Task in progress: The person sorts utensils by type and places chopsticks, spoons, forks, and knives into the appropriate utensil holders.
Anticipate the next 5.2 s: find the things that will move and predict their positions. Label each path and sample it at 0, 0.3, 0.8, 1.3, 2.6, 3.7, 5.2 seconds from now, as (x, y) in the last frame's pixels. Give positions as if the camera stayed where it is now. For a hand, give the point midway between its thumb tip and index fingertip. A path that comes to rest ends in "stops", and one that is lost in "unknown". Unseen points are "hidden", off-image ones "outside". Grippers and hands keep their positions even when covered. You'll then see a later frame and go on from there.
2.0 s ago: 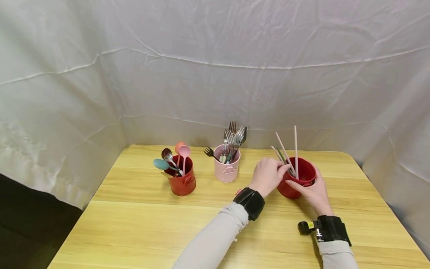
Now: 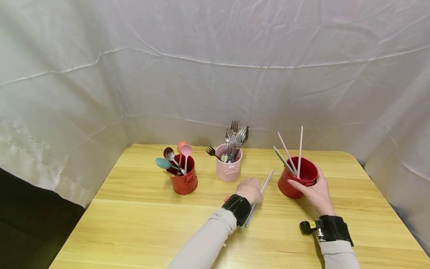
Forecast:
pale mint chopstick: (259, 196) (258, 195) (258, 194) (257, 193) (253, 185) (262, 162) (280, 150)
left hand: (258, 197) (258, 197) (258, 198) (257, 198) (255, 188) (266, 164) (283, 150)

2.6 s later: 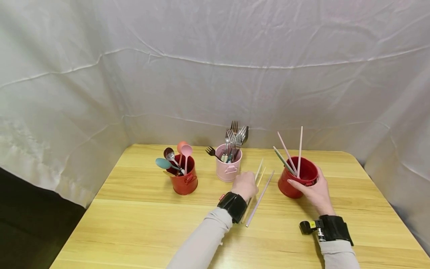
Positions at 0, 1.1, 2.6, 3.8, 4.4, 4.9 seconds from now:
pale mint chopstick: (253, 185) (262, 162) (279, 150) (286, 160) stops
left hand: (255, 188) (266, 164) (283, 150) (289, 166) (291, 165) (289, 170)

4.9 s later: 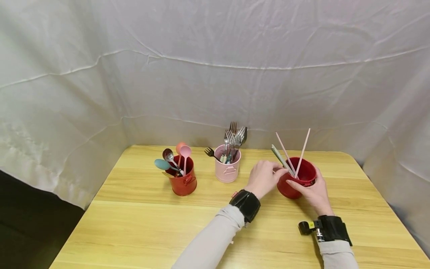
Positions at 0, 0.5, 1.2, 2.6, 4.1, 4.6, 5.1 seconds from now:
yellow chopstick: (253, 197) (253, 197) (253, 197) (254, 193) (249, 188) (251, 183) (255, 172)
left hand: (287, 170) (270, 176) (255, 190) (256, 194) (252, 192) (252, 187) (256, 174)

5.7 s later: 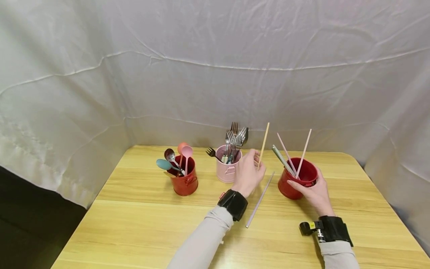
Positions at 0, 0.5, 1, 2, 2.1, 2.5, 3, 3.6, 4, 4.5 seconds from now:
yellow chopstick: (261, 155) (268, 144) (279, 149) (292, 156) (293, 156) (289, 163) stops
left hand: (262, 159) (270, 151) (281, 150) (296, 159) (296, 159) (292, 166) (283, 175) (269, 179) (266, 185) (263, 197)

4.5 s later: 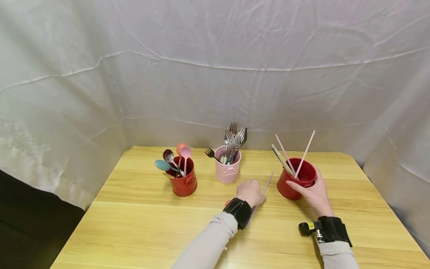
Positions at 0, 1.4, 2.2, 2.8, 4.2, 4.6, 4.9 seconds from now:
lavender chopstick: (260, 200) (258, 188) (261, 161) (264, 137) (292, 146) (294, 155) (286, 161)
left hand: (262, 198) (258, 193) (261, 166) (266, 146) (296, 153) (296, 161) (290, 172)

